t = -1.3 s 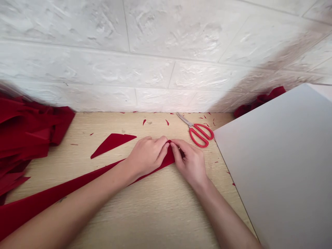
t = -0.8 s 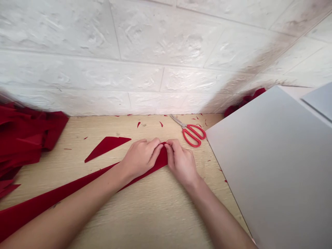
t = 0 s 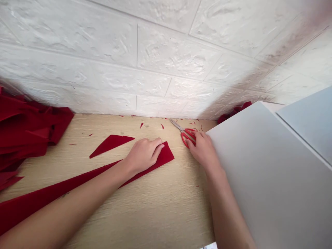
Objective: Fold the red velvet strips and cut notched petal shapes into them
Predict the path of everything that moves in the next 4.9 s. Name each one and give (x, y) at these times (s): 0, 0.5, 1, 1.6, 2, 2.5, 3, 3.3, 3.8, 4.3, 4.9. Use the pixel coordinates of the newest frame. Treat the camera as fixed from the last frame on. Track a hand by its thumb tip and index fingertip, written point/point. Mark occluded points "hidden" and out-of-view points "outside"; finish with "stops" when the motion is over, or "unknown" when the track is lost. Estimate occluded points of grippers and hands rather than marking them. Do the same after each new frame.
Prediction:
red-handled scissors: (185, 133) (185, 144) (150, 159) (147, 151) (148, 151) (149, 151) (146, 153) stops
long red velvet strip: (86, 178) (40, 186) outside (68, 180) (72, 177) (68, 180) (71, 174) (69, 179) (68, 184) (72, 178) (74, 179)
left hand: (162, 145)/(158, 151) (148, 118)/(142, 130) (135, 101)/(129, 115) (134, 101)/(121, 114) (136, 100)/(127, 114) (135, 99)/(126, 115) (136, 99)/(126, 115) (136, 101)/(125, 115) (138, 103)/(126, 118) stops
right hand: (187, 138)/(189, 134) (184, 147)/(181, 147) (139, 171)/(142, 160) (139, 149)/(139, 159) (138, 148)/(142, 159) (138, 151)/(141, 161) (138, 155)/(141, 167) (139, 156)/(145, 168) (143, 156)/(146, 166) (139, 155)/(143, 167) (139, 153)/(143, 170)

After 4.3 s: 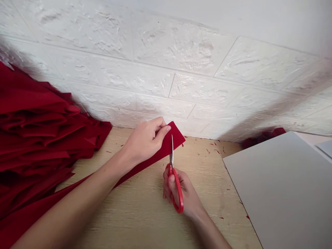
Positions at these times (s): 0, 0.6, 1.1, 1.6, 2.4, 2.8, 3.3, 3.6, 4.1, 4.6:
red-handled scissors: (174, 172) (174, 172) (174, 172) (175, 172) (177, 170) (180, 170) (179, 169) (178, 169) (180, 169) (181, 168)
long red velvet strip: (119, 183) (119, 184) (121, 184) (119, 188) (120, 193) (121, 193) (121, 193) (121, 194) (124, 192) (124, 193)
left hand: (169, 127)/(160, 137) (170, 128)/(161, 138) (170, 130)/(162, 140) (171, 132)/(163, 142) (175, 137)/(168, 147) (176, 139)/(170, 149) (176, 139)/(171, 150) (175, 139)/(169, 149) (177, 142)/(170, 152) (179, 146)/(172, 156)
right hand: (167, 172)/(167, 184) (166, 170)/(166, 187) (168, 169)/(166, 188) (169, 168)/(167, 187) (170, 167)/(168, 185) (172, 166)/(169, 183) (171, 165)/(172, 183) (170, 165)/(171, 184) (171, 164)/(171, 183) (173, 164)/(171, 182)

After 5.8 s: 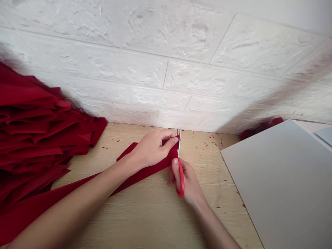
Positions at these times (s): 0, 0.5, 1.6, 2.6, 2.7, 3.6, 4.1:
long red velvet strip: (120, 187) (119, 188) (123, 185) (125, 185) (124, 185) (92, 178) (93, 178)
left hand: (177, 138)/(173, 149) (177, 137)/(171, 148) (177, 132)/(174, 142) (176, 134)/(170, 144) (175, 133)/(170, 143) (172, 133)/(167, 142) (172, 133)/(167, 143)
right hand: (168, 158)/(173, 173) (174, 155)/(171, 172) (170, 160)/(172, 174) (168, 158)/(169, 175) (170, 157)/(169, 175) (167, 159)/(167, 178) (166, 160)/(167, 179)

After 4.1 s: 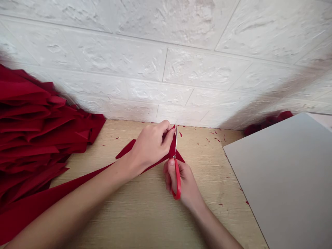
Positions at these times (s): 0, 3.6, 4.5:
red-handled scissors: (176, 162) (203, 148) (202, 146)
long red velvet strip: (88, 178) hidden (157, 186)
right hand: (167, 157)/(168, 177) (196, 144)/(191, 154) (196, 142)/(191, 152)

